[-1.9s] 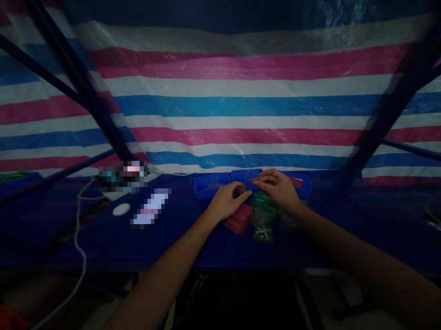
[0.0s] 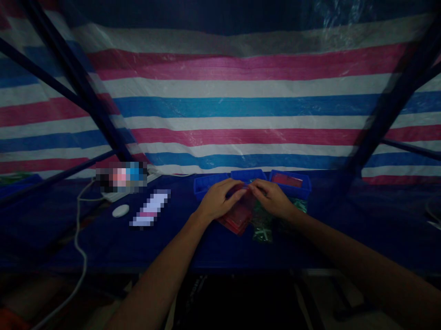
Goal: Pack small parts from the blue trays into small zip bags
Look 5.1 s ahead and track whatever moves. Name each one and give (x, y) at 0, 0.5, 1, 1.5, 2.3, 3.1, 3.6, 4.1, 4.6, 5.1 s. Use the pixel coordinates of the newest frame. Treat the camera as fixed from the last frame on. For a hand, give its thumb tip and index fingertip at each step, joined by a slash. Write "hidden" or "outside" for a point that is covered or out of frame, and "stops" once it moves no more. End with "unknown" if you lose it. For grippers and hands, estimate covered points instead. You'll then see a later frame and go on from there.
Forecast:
red zip bag: (242, 199) (245, 198) (245, 194) (246, 188) (242, 190) (243, 185) (246, 187) (253, 182) (287, 165) (281, 178)
left hand: (242, 191)/(246, 185) (240, 188)/(242, 186) (244, 190)/(245, 179) (242, 186)/(240, 183) (238, 185)/(237, 177) (240, 188)/(241, 181) (244, 190)/(247, 183) (247, 191)/(244, 176) (245, 194)/(249, 181) (247, 196)/(250, 187)
right hand: (251, 189)/(249, 195) (252, 188)/(250, 184) (257, 188)/(250, 190) (253, 186)/(252, 178) (250, 189)/(249, 183) (254, 182)/(252, 180) (252, 186)/(251, 178) (257, 182)/(256, 179) (285, 167)/(283, 163) (271, 181)/(275, 182)

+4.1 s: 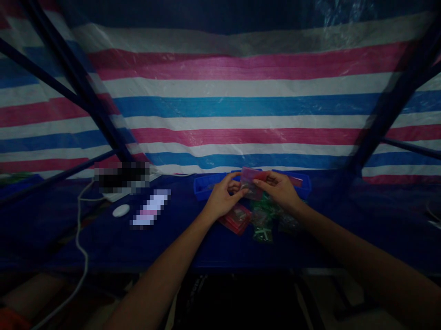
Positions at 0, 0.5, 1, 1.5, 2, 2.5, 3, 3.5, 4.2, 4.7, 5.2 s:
red zip bag: (253, 182) (286, 165) (279, 178) (287, 181) stops
small green zip bag: hidden (260, 199) (260, 199) (260, 199) (258, 199) (252, 193) (248, 193) (246, 187) (242, 183) (252, 181) (259, 172)
left hand: (247, 191)/(244, 176) (245, 194)/(249, 181) (246, 196)/(250, 186) (247, 196)/(250, 190) (247, 198)/(250, 192) (248, 197)/(250, 189) (246, 191)/(248, 185) (245, 190)/(246, 181) (241, 188)/(244, 179) (246, 192)/(245, 184) (254, 209)/(253, 196)
right hand: (257, 181)/(256, 178) (285, 166)/(283, 163) (271, 181)/(275, 182) (254, 206)/(250, 198) (255, 202)/(251, 199) (252, 190)/(249, 185) (250, 191)/(249, 184) (250, 192)/(250, 183) (253, 184)/(252, 178) (254, 183)/(256, 177) (263, 175)/(263, 171)

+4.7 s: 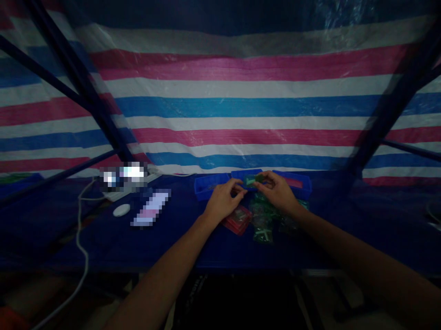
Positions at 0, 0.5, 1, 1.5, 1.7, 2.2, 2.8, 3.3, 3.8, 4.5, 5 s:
small green zip bag: (253, 182) (259, 173) (254, 181) hidden hidden hidden hidden hidden hidden hidden hidden
left hand: (247, 192)/(246, 184) (254, 209)/(254, 197) (258, 216)/(260, 206) (245, 191)/(250, 191) (246, 189)/(250, 187) (246, 191)/(248, 181) (248, 191)/(249, 188) (248, 190)/(250, 189) (248, 191)/(250, 189) (244, 192)/(245, 179) (247, 191)/(245, 180)
right hand: (255, 184)/(257, 178) (264, 175)/(264, 172) (256, 187)/(255, 180) (255, 188)/(251, 182) (251, 194)/(249, 185) (251, 194)/(251, 186) (253, 190)/(253, 181) (254, 187)/(254, 179) (252, 190)/(253, 180) stops

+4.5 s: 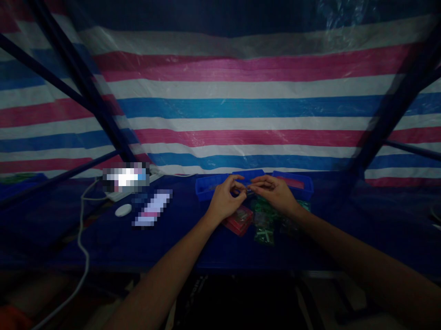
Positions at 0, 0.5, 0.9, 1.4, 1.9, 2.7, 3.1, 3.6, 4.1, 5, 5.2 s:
small clear zip bag: (248, 189) (249, 190) (249, 191) (248, 189) (243, 196) (226, 188) hidden hidden hidden hidden hidden
red zip bag: (240, 219) (240, 219) (240, 219) (240, 219) (240, 219) (240, 219) (238, 212) (250, 188) (242, 188) (248, 187) (254, 183)
left hand: (245, 193)/(246, 180) (248, 192)/(246, 181) (249, 193)/(247, 180) (247, 189)/(250, 185) (245, 189)/(244, 182) (230, 185)/(235, 185) (236, 185)/(242, 185) (243, 189)/(242, 181) (241, 186)/(239, 177) (244, 187)/(240, 172) (253, 195)/(251, 183)
right hand: (254, 189)/(253, 182) (254, 190)/(254, 183) (253, 192)/(254, 185) (254, 190)/(255, 182) (251, 198)/(246, 192) (248, 234)/(235, 211) (246, 214)/(234, 210) (260, 179)/(254, 180) (255, 184)/(255, 178) (255, 186)/(256, 183) (257, 185)/(258, 181)

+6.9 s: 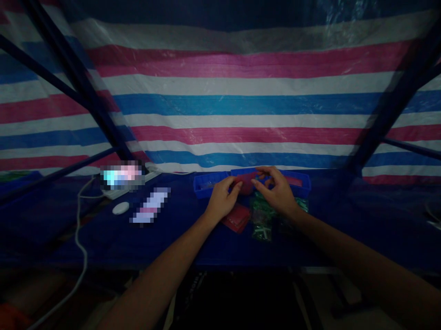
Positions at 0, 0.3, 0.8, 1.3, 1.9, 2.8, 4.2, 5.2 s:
red zip bag: (247, 183) (251, 186) (288, 161) (278, 174) (279, 177) (279, 177) (288, 179) (288, 179)
shiny green zip bag: (262, 231) (262, 231) (262, 231) (262, 231) (262, 231) (262, 231) (258, 218) (257, 220)
left hand: (243, 184)/(245, 186) (247, 188)/(247, 180) (246, 190)/(248, 182) (248, 192)/(249, 186) (248, 193)/(249, 189) (251, 196)/(253, 194) (249, 194)/(252, 193) (247, 195)/(250, 190)
right hand: (254, 181)/(256, 170) (255, 182)/(254, 179) (285, 162)/(282, 158) (270, 173)/(274, 174) (279, 178)/(283, 178) (275, 178)/(279, 180) (251, 208)/(247, 199) (252, 192)/(250, 189)

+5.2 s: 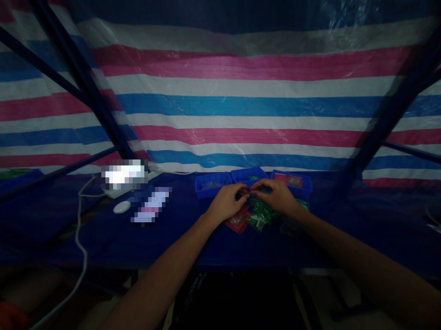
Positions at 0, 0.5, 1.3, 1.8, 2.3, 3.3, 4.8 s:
right hand: (254, 193)/(252, 190) (254, 188)/(254, 186) (254, 190)/(254, 183) (252, 191)/(252, 184) (252, 192)/(251, 184) (252, 193)/(250, 184) (252, 189)/(252, 180)

